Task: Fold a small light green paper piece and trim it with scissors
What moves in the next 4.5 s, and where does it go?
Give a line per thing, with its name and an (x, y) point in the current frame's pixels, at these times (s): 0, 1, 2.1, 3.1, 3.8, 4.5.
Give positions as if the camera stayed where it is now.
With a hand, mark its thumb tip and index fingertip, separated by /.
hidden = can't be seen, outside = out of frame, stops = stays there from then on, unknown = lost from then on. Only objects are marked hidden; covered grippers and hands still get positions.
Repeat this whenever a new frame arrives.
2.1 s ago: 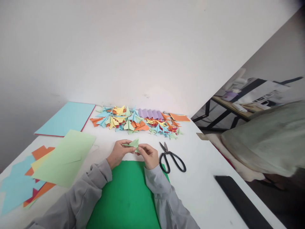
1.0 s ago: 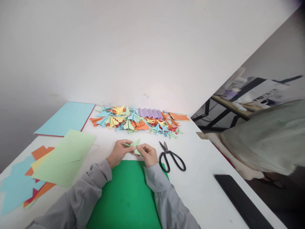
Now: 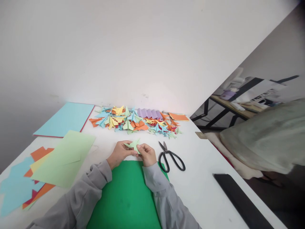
left hand: (138, 154)/(136, 146) (132, 144)/(130, 145) (136, 149)/(135, 144) stops

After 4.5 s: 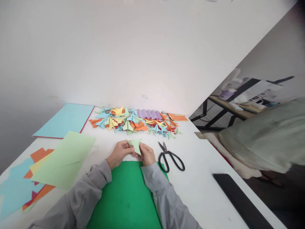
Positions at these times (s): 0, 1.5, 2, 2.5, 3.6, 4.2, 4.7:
small light green folded paper: (136, 146) (132, 142) stops
left hand: (136, 149)/(134, 148) (134, 145)/(132, 146) stops
right hand: (140, 143)/(137, 149) (135, 147)/(135, 150) (135, 147)/(134, 149) (135, 147)/(134, 148) (133, 147)/(134, 148) stops

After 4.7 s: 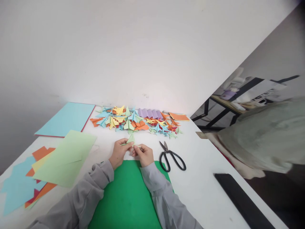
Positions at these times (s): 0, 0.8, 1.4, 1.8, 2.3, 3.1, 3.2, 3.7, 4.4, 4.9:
small light green folded paper: (131, 140) (131, 142) (133, 140) (130, 139) (130, 140) (132, 139) (133, 139) (134, 143) (138, 141) (140, 143)
left hand: (133, 143)/(132, 145) (135, 143)/(132, 145) (134, 142)/(133, 144) (134, 143)/(132, 142) (135, 144)/(132, 143) (135, 143)/(133, 145) (136, 145)/(133, 144) (133, 140)/(134, 140) (135, 145)/(134, 142) (138, 150)/(135, 144)
right hand: (133, 145)/(133, 149) (132, 147)/(133, 149) (135, 146)/(134, 147) (136, 145)/(135, 148) (138, 143)/(134, 149) (139, 143)/(137, 148) (139, 142)/(138, 149) (138, 144)/(139, 148) (139, 143)/(140, 144) (138, 143)/(143, 147)

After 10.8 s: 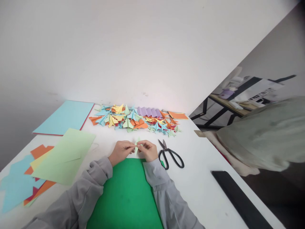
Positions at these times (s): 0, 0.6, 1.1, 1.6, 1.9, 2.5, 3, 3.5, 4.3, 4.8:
left hand: (135, 148)/(138, 148) (134, 144)/(132, 141) (135, 145)/(133, 143) (136, 147)/(136, 142) (135, 146)/(136, 143) (135, 144)/(135, 140) (134, 142)/(134, 139) (135, 145)/(135, 143) (134, 142)/(130, 141) (135, 144)/(132, 141)
right hand: (137, 145)/(138, 144) (135, 146)/(136, 146) (134, 147)/(136, 146) (137, 146)/(137, 144) (137, 146)/(136, 145) (136, 145)/(140, 142) (135, 146)/(136, 149) stops

